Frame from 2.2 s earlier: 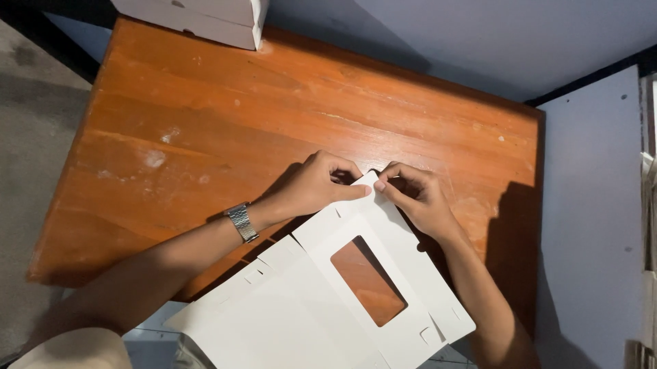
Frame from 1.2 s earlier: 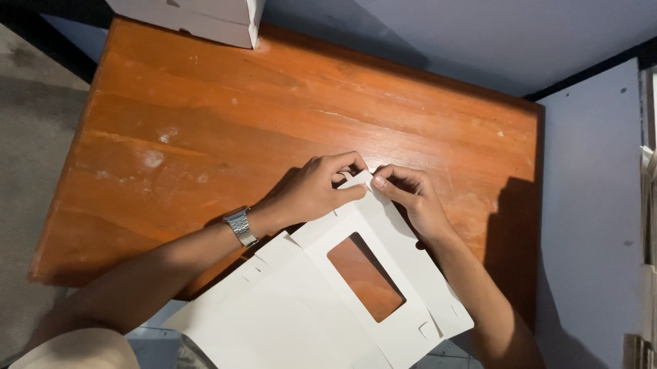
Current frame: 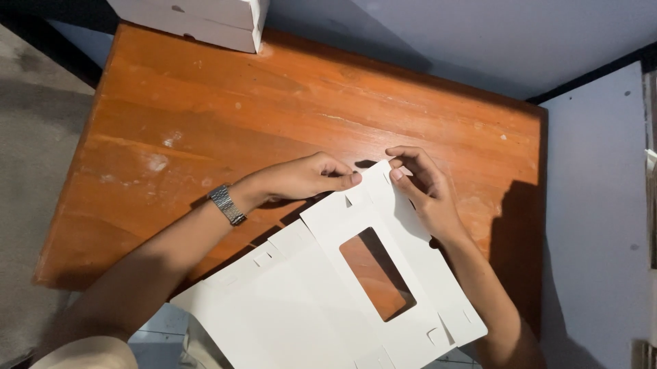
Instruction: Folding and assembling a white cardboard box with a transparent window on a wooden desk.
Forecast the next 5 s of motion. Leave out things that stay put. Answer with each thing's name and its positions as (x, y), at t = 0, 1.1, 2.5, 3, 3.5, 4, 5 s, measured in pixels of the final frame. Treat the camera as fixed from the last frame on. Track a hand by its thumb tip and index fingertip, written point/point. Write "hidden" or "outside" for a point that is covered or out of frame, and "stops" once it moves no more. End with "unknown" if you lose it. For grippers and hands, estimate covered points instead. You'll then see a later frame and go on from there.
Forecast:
flat white cardboard box blank with window: (331, 287) (342, 287) (362, 258) (353, 233) (375, 225) (391, 239) (379, 242)
left hand: (358, 180)/(348, 200) (357, 202)/(355, 193) (333, 171)/(339, 174) (333, 155)/(324, 168) (349, 156)/(352, 151) (372, 155)/(383, 163) (349, 198)/(349, 178)
right hand: (395, 170)/(389, 151) (400, 172)/(400, 153) (451, 144)/(456, 127) (473, 145)/(472, 138) (425, 193)/(416, 181) (378, 196)/(378, 171) (371, 208)/(363, 176)

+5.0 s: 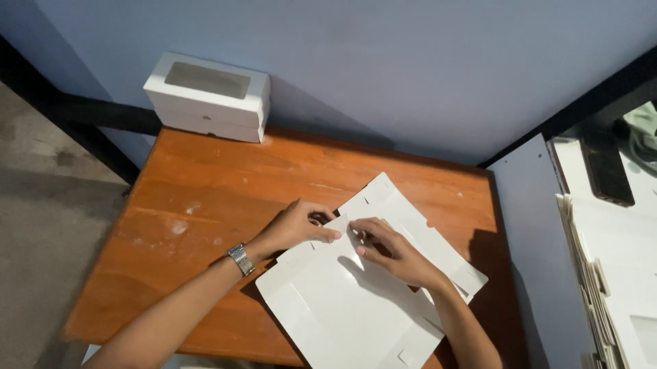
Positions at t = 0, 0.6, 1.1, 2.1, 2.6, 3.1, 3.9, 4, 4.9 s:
left hand: (339, 244)/(339, 229) (339, 241)/(336, 234) (336, 232)/(333, 224) (336, 235)/(336, 224) (335, 232)/(333, 220) (335, 233)/(338, 221) (333, 226)/(335, 220) (333, 228)/(336, 222) (339, 231)/(334, 231)
right hand: (359, 252)/(350, 227) (354, 240)/(349, 229) (352, 247)/(344, 224) (346, 249)/(336, 226) (347, 251)/(340, 221) (348, 251)/(342, 223) (356, 250)/(347, 222) (356, 251)/(346, 224) (351, 251)/(344, 229)

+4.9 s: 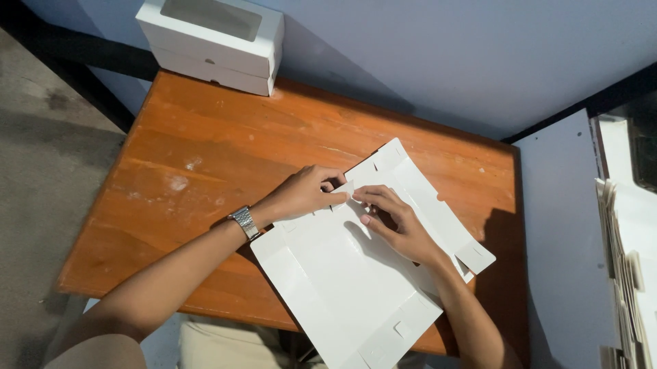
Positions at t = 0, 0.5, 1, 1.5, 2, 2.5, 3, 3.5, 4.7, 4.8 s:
left hand: (351, 200)/(344, 199) (350, 197)/(345, 197) (350, 199)/(345, 198) (348, 199)/(344, 197) (351, 200)/(345, 197) (346, 204)/(343, 197) (345, 204)/(347, 189) (350, 195)/(352, 183) (345, 202)/(345, 191) (347, 200)/(348, 191)
right hand: (361, 221)/(354, 198) (360, 221)/(353, 198) (360, 221)/(352, 200) (361, 220)/(365, 225) (372, 206)/(357, 205) (404, 184)/(358, 192) (373, 200)/(358, 199) (365, 209)/(359, 184) (358, 226)/(352, 193) (359, 226)/(352, 191)

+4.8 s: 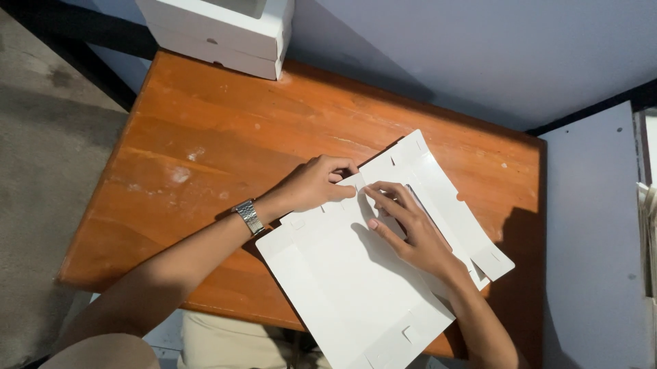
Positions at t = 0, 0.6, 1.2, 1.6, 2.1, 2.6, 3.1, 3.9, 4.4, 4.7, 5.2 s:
flat white cardboard box blank with window: (380, 248) (380, 248) (383, 247) (384, 252) (402, 255) (403, 254) (399, 255) stops
left hand: (358, 199)/(359, 188) (363, 193)/(360, 187) (361, 190)/(364, 184) (368, 192)/(375, 185) (370, 204)/(388, 189) (357, 189)/(361, 194) (357, 202)/(353, 197) (358, 206)/(352, 199) (355, 198)/(346, 195) (351, 196)/(341, 197) (344, 201)/(342, 207)
right hand: (369, 225)/(364, 188) (370, 222)/(364, 189) (371, 223)/(365, 185) (377, 218)/(367, 191) (402, 198)/(411, 170) (405, 191)/(405, 182) (395, 195)/(404, 175) (366, 217)/(362, 206) (361, 220)/(355, 199) (364, 224)/(351, 199) (365, 219)/(351, 202)

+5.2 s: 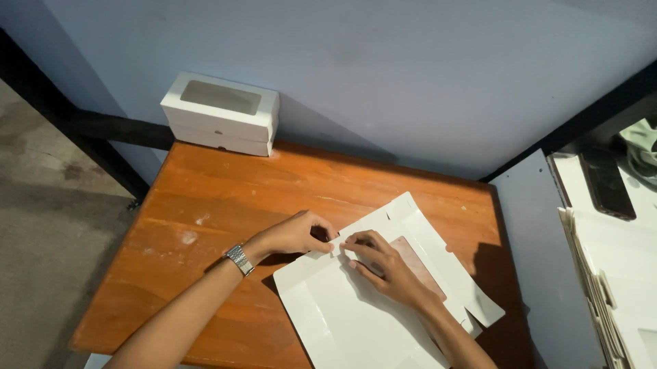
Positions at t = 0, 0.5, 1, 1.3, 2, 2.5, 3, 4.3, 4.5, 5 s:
flat white cardboard box blank with window: (384, 293) (384, 294) (387, 291) (386, 291) (385, 289) (386, 292) (398, 288) stops
left hand: (333, 248)/(332, 254) (341, 250)/(324, 247) (339, 250)/(340, 245) (340, 239)/(339, 238) (339, 238)/(341, 238) (339, 247)/(336, 242) (338, 221)/(346, 229) (324, 239)/(325, 234) (326, 237)/(326, 233) (333, 229)/(333, 223)
right hand: (353, 261)/(339, 248) (349, 267)/(341, 251) (353, 263)/(346, 243) (358, 257)/(351, 243) (360, 257)/(351, 242) (359, 257)/(350, 244) (369, 248)/(359, 228) (369, 246)/(363, 229) (363, 251)/(356, 234) (366, 251)/(359, 237)

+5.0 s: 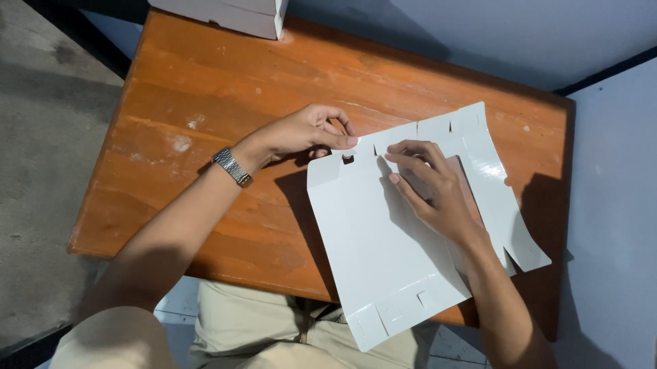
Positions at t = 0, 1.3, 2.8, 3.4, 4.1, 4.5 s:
flat white cardboard box blank with window: (422, 220) (443, 210) (447, 201) (437, 196) (421, 199) (412, 200)
left hand: (352, 145)/(353, 137) (378, 149)/(388, 135) (364, 125)/(373, 116) (364, 141)/(377, 123) (361, 135)/(367, 141) (362, 163)/(377, 147)
right hand: (390, 176)/(384, 159) (388, 182)/(381, 154) (392, 177)/(396, 143) (389, 180)/(378, 151) (417, 177)/(426, 154) (442, 147)/(452, 128)

